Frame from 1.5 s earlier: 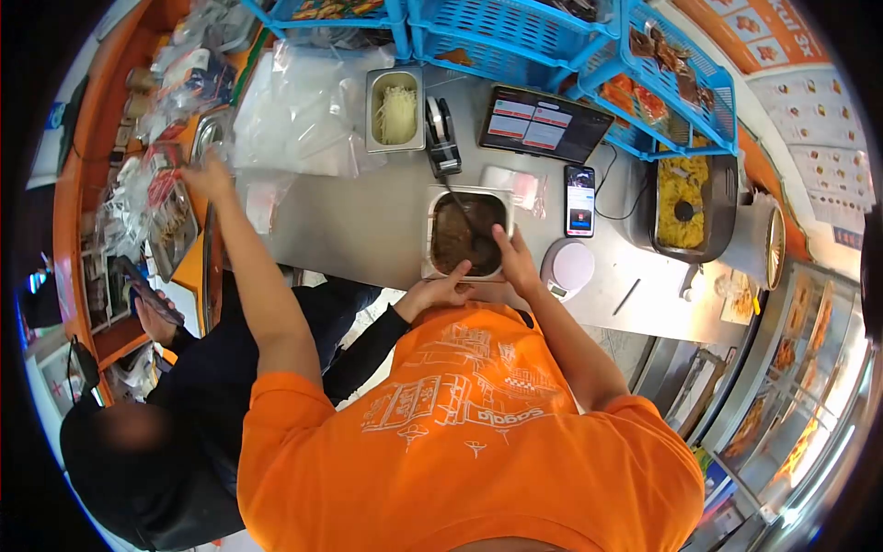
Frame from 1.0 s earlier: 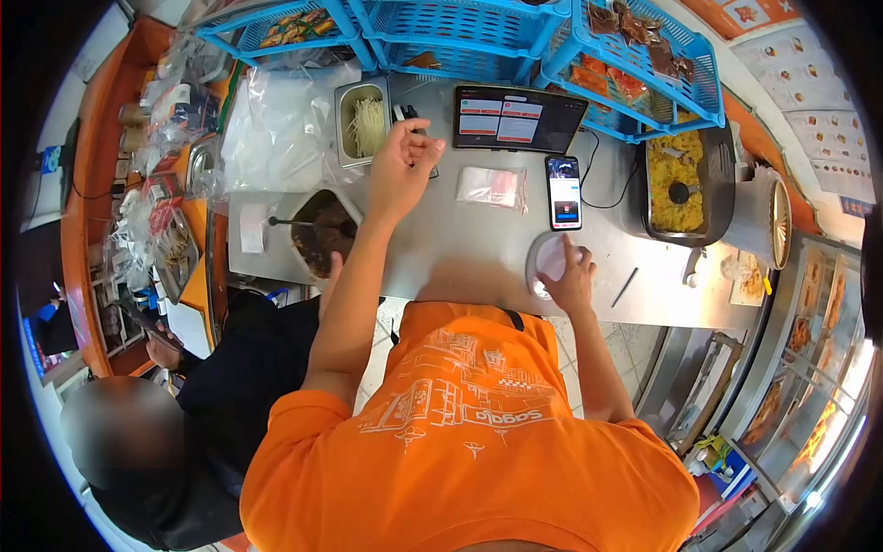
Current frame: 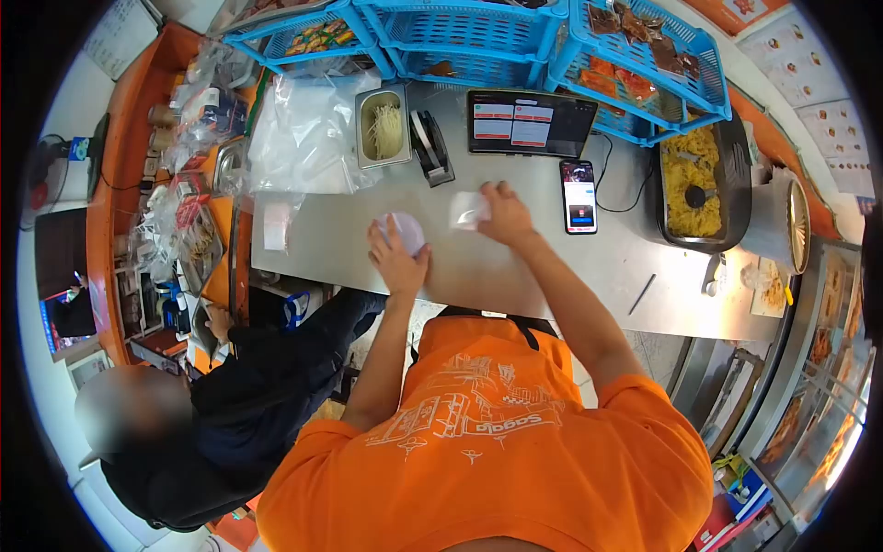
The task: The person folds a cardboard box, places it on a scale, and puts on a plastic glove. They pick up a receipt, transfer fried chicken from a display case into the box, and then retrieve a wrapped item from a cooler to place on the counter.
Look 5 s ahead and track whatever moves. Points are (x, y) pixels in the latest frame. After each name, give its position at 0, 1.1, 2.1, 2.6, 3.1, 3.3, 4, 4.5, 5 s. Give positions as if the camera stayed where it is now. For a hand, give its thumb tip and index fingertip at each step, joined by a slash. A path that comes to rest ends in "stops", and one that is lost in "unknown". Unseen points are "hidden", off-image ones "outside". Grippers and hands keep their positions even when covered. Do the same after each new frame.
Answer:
round white kitchen scale: (399, 237) (364, 245) stops
pack of small zip bags with red stripe: (475, 211) (407, 211) stops
black tablet: (531, 124) (573, 177) (624, 246) (615, 228) (610, 224) (611, 225) (557, 235) (544, 225) (554, 167)
left hand: (425, 247)/(387, 215) (490, 161)/(484, 135) (500, 224)/(515, 183) (498, 218)/(517, 181) (489, 217)/(508, 182) (490, 217)/(510, 182) (468, 229)/(481, 205) (455, 219)/(470, 198) (476, 156)/(478, 142)
right hand: (481, 221)/(483, 188) (648, 193)/(648, 174) (687, 285)/(713, 246) (625, 300)/(639, 263) (616, 299)/(630, 259) (616, 309)/(632, 266) (599, 277)/(649, 243) (595, 250)/(635, 228) (600, 190)/(622, 173)

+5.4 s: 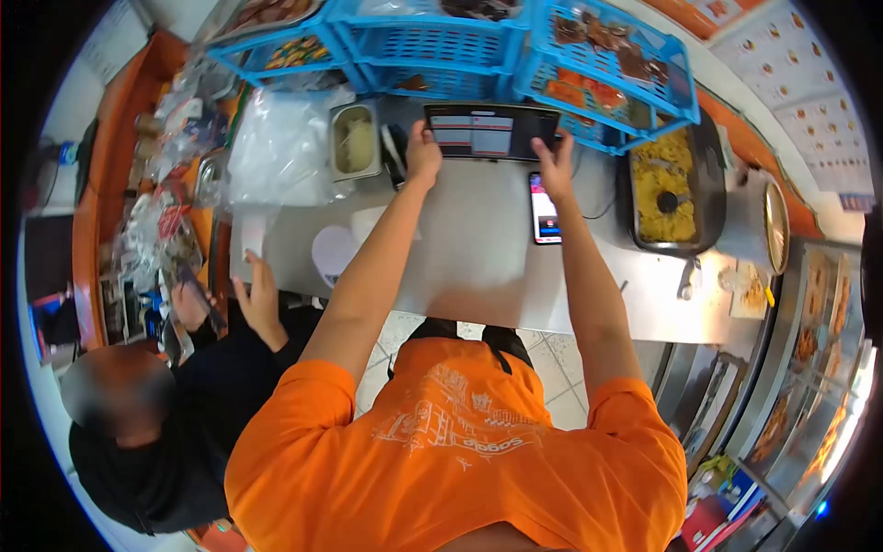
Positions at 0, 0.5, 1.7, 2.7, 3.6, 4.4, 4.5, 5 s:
black tablet: (491, 132) (511, 140) hidden hidden hidden hidden hidden hidden
left hand: (425, 129)/(425, 119) (466, 217)/(465, 218) (451, 295)/(440, 290) (429, 255)/(419, 251) (404, 236)/(376, 240) (448, 271)/(442, 266) (449, 273)/(441, 267) (433, 266)/(446, 248)
right hand: (534, 140)/(554, 127) (679, 276)/(683, 276) (468, 277)/(463, 261) (461, 282)/(466, 263) (476, 202)/(476, 195) (476, 211)/(478, 195) (470, 223)/(469, 205) (476, 261)/(472, 243)

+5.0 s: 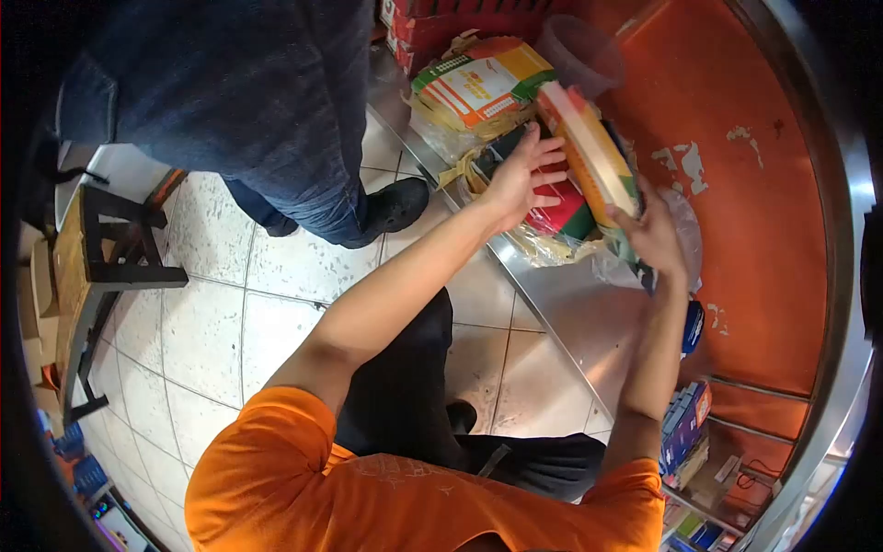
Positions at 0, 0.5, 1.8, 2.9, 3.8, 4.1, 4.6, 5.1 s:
stack of white-backed flat box blanks: (590, 163) (577, 160) (648, 353) (654, 360) (654, 360) (654, 360) hidden hidden
red and green cardboard box: (552, 204) (552, 204) (552, 204) (626, 204) (667, 207) (853, 317) hidden hidden
yellow, orange and green cardboard box: (480, 80) (480, 80) (480, 80) (480, 80) (511, 78) (521, 54) hidden hidden
left hand: (535, 125)/(558, 143) (541, 144)/(569, 161) (507, 170)/(491, 148) (459, 91)/(420, 67) (470, 75)/(463, 53) (485, 60)/(475, 59) unknown
right hand: (607, 206)/(621, 170) (580, 225)/(590, 188) (600, 382)/(616, 373) (524, 203)/(530, 190) (581, 179)/(582, 181) (673, 220)/(673, 216) unknown

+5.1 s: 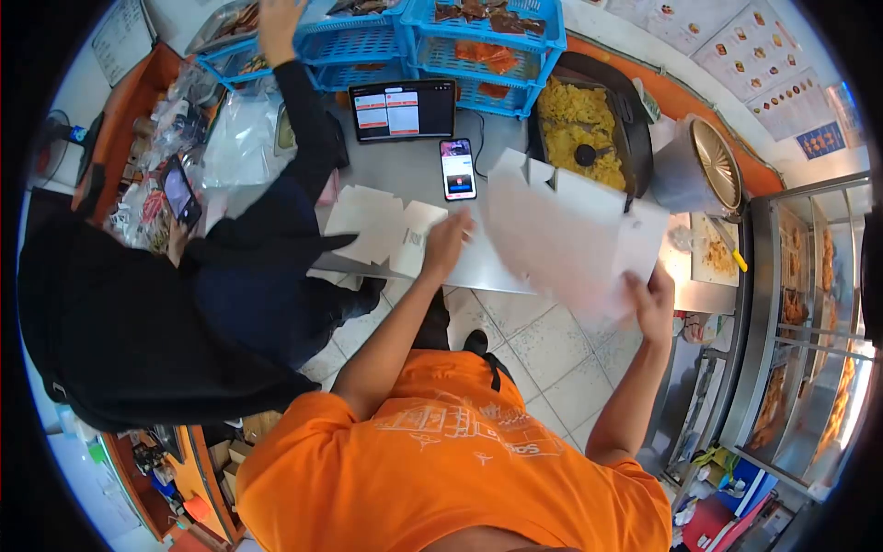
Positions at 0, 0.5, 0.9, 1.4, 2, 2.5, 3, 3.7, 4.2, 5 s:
smartphone with lit screen: (458, 168) (459, 168) (459, 169) (479, 138) (487, 138) stops
red and green cardboard box: (573, 237) (348, 108) (283, 144) (305, 155) (382, 169) (465, 148) (530, 238) (556, 169) (520, 152) (523, 175)
yellow, orange and green cardboard box: (389, 232) (420, 201) stops
left hand: (469, 214)/(480, 225) (351, 172)/(348, 160) (283, 203)/(278, 196) (305, 195)/(300, 183) (398, 187)/(396, 176) (513, 227)/(512, 213) (536, 296)/(534, 268) (536, 208)/(531, 181) (538, 183)/(537, 167) (545, 179)/(538, 167)
right hand: (627, 280)/(621, 257) (495, 210)/(513, 195) (450, 199)/(480, 175) (460, 172)/(479, 145) (500, 210)/(496, 195) (534, 243)/(535, 212) (562, 281)/(564, 259) (600, 196)/(631, 164) (563, 220)/(575, 187) (537, 227)/(562, 203)

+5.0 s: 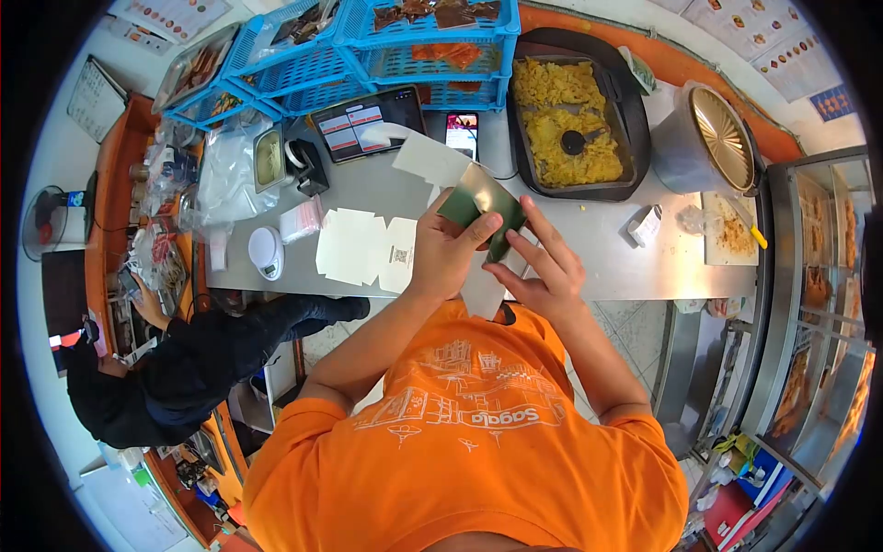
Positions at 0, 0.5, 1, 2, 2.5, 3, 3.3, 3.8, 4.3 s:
red and green cardboard box: (472, 204) (475, 239) (433, 222) (402, 255) (435, 263) (463, 272) (466, 269) (502, 243) (374, 232)
yellow, orange and green cardboard box: (370, 250) (370, 250) (370, 250) (370, 250) (370, 250) (370, 250) (370, 250) (355, 256) (285, 295)
left hand: (489, 212)/(484, 196) (482, 280)/(500, 258) (471, 285)/(481, 253) (473, 228)/(464, 216) (486, 242)/(494, 232) (428, 275)/(415, 261) (443, 284)/(437, 271) (457, 296)/(430, 240) (307, 329)/(311, 312)
right hand: (492, 261)/(514, 235) (522, 260)/(529, 224) (531, 241)/(543, 200) (505, 270)/(484, 239) (497, 272)/(497, 233) (534, 282)/(533, 260) (512, 319)/(519, 278) (538, 294)/(560, 258) (441, 264)/(454, 228)

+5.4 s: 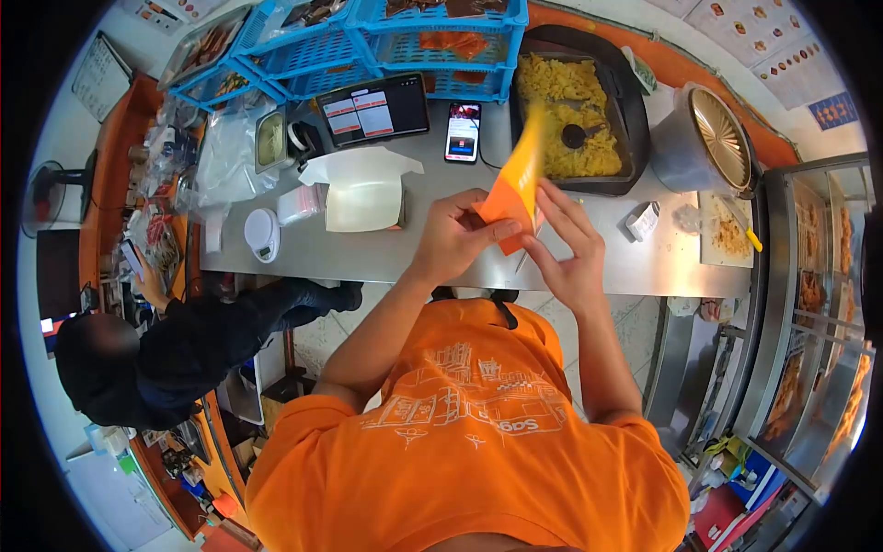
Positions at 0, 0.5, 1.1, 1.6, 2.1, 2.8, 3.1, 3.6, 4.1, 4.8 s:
yellow, orange and green cardboard box: (517, 186) (485, 206) (494, 202) (476, 203) (473, 187) (478, 227) (476, 205) (473, 216) (466, 229) (432, 193)
left hand: (511, 221)/(511, 206) (484, 219)/(477, 204) (495, 215)/(498, 204) (485, 221)/(482, 214) (499, 241)/(502, 217) (448, 178)/(461, 161) (499, 217)/(507, 178) (462, 212)/(468, 205) (469, 222)/(482, 209) (446, 184)/(450, 174)
right hand: (535, 233)/(541, 195) (518, 228)/(512, 203) (517, 227)/(523, 206) (511, 231)/(513, 216) (501, 226)/(511, 207) (537, 246)/(535, 235) (501, 227)/(493, 210) (508, 218)/(508, 201) (507, 217)/(506, 215) (489, 296)/(477, 273)

